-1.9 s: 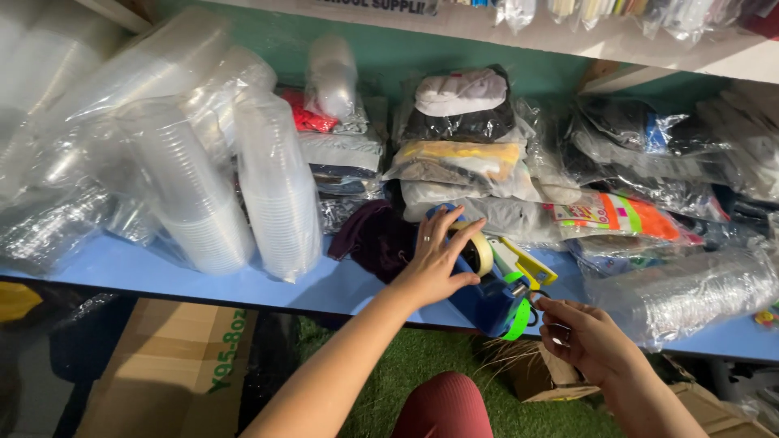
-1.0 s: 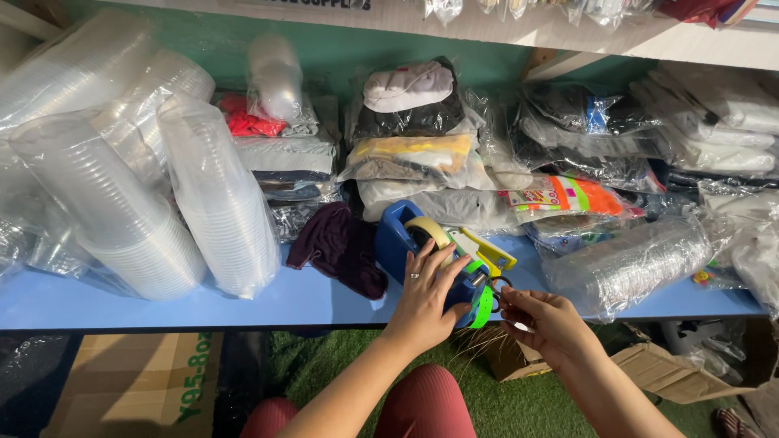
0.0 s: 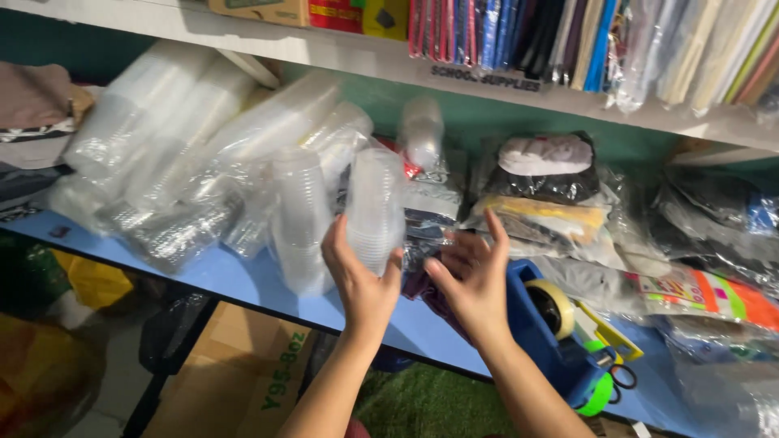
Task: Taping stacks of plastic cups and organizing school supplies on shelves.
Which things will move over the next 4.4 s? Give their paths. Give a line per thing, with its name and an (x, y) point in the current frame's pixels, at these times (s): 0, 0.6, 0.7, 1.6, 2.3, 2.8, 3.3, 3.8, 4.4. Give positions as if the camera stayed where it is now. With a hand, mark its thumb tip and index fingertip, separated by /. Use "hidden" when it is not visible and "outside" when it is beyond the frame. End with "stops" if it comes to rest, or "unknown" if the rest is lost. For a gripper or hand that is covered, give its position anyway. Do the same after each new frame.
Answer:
stack of clear plastic cups in a plastic sleeve: (375, 213) (418, 238) (412, 244) (398, 251) (401, 256) (396, 258) (399, 250) stops
small piece of clear tape: (488, 211) (504, 170) (495, 169) (521, 173) (478, 192) (467, 189) stops
left hand: (409, 244)/(349, 215) (401, 224)/(358, 184) (414, 202)/(392, 175) (387, 194)/(388, 178) (386, 197)/(380, 201) (444, 237)/(391, 179) (425, 218)/(389, 183) stops
right hand: (425, 264)/(494, 211) (415, 233)/(512, 170) (408, 249)/(504, 174) (455, 214)/(525, 176) (434, 222)/(482, 193) (416, 229)/(471, 193) (427, 216)/(470, 188) (432, 220)/(469, 192) (433, 223)/(471, 197)

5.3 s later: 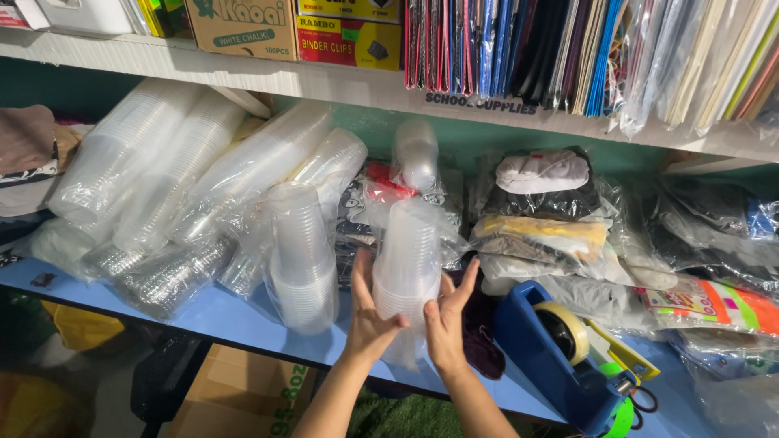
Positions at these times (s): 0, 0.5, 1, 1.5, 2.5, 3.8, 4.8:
stack of clear plastic cups in a plastic sleeve: (408, 280) (400, 285) (398, 286) (402, 287) (407, 292) (414, 296) (415, 296)
small piece of clear tape: (476, 258) (475, 208) (466, 212) (466, 216) (497, 189) (490, 181) (482, 185)
left hand: (407, 323)/(359, 253) (430, 275)/(393, 179) (420, 257)/(389, 195) (423, 257)/(385, 207) (429, 261)/(396, 199) (435, 261)/(420, 218) (425, 252)/(404, 200)
right hand: (428, 300)/(478, 263) (430, 255)/(482, 200) (436, 246)/(470, 213) (437, 249)/(470, 220) (440, 247)/(506, 193) (417, 246)/(495, 190) (448, 234)/(488, 188)

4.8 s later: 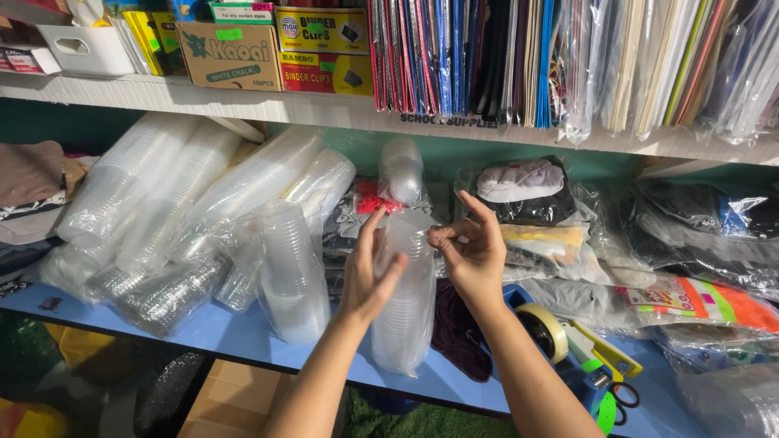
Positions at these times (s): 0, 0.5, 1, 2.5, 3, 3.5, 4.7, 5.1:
small piece of clear tape: (460, 189) (446, 192) (430, 222) (430, 226) hidden hidden hidden hidden
left hand: (410, 252)/(390, 206) (423, 261)/(398, 213) (429, 261)/(407, 208) (431, 257)/(409, 212) (432, 255)/(408, 214) (432, 257)/(409, 216) (422, 257)/(400, 217) (426, 255)/(405, 216)
right hand: (432, 235)/(466, 191) (422, 245)/(451, 200) (431, 249)/(438, 222) (433, 238)/(440, 214) (441, 239)/(472, 204) (444, 243)/(430, 227) (425, 251)/(461, 232) (428, 251)/(450, 236)

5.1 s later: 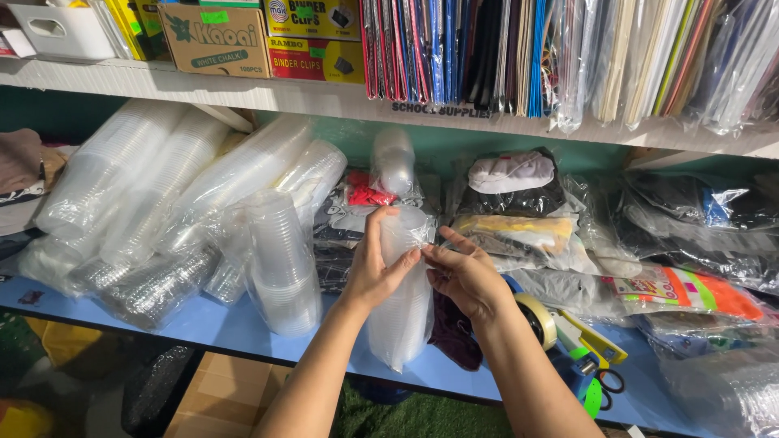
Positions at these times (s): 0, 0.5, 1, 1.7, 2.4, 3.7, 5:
stack of clear plastic cups in a plastic sleeve: (400, 290) (400, 289) (399, 287) (397, 288) (399, 289) (403, 265) (397, 293)
left hand: (423, 252)/(402, 212) (424, 245)/(396, 212) (423, 252)/(386, 206) (420, 253)/(383, 205) (419, 257)/(385, 208) (432, 249)/(367, 215) (406, 259)/(401, 252)
right hand: (425, 247)/(447, 232) (415, 249)/(457, 229) (436, 253)/(438, 255) (411, 250)/(427, 245) (408, 249)/(428, 244) (387, 317)/(437, 260) (384, 281)/(402, 232)

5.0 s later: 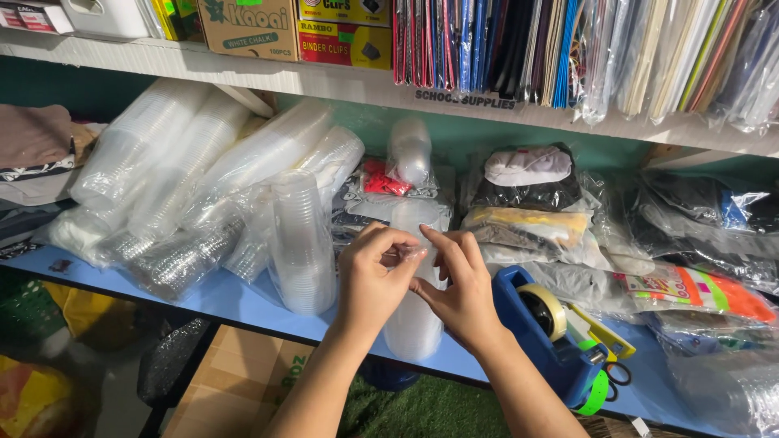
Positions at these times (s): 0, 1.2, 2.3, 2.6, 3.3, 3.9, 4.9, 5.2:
left hand: (424, 251)/(420, 244) (431, 249)/(434, 243) (439, 261)/(436, 248) (438, 260)/(439, 242) (445, 247)/(442, 250) (443, 254)/(456, 242) (438, 242)/(440, 244) (438, 241)/(438, 244)
right hand: (400, 273)/(422, 224) (439, 252)/(441, 251) (447, 254)/(447, 252) (449, 264)/(449, 258) (443, 254)/(451, 243) (444, 263)/(455, 267) (435, 265)/(441, 230) (448, 247)/(442, 234)

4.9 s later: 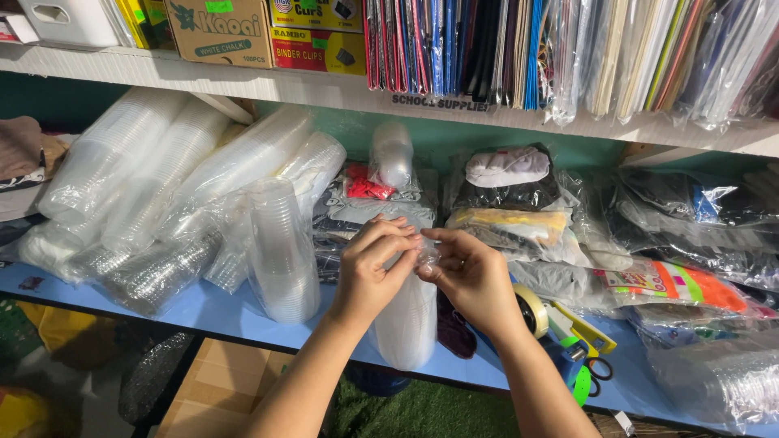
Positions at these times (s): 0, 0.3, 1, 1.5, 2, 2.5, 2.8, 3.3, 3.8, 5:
left hand: (422, 244)/(424, 245) (422, 243)/(422, 246) (417, 249)/(420, 240) (423, 254)/(427, 245) (419, 252)/(426, 245) (417, 244)/(417, 249) (417, 240)/(418, 248) (423, 251)/(423, 246) (424, 237)/(418, 242) (432, 261)/(410, 220)
right hand: (420, 267)/(425, 232) (433, 249)/(426, 236) (430, 255)/(441, 239) (434, 251)/(448, 230) (432, 261)/(444, 227) (402, 270)/(421, 248) (418, 254)/(422, 254) (422, 249)/(424, 249) (417, 251)/(423, 246) (413, 258)/(431, 228)

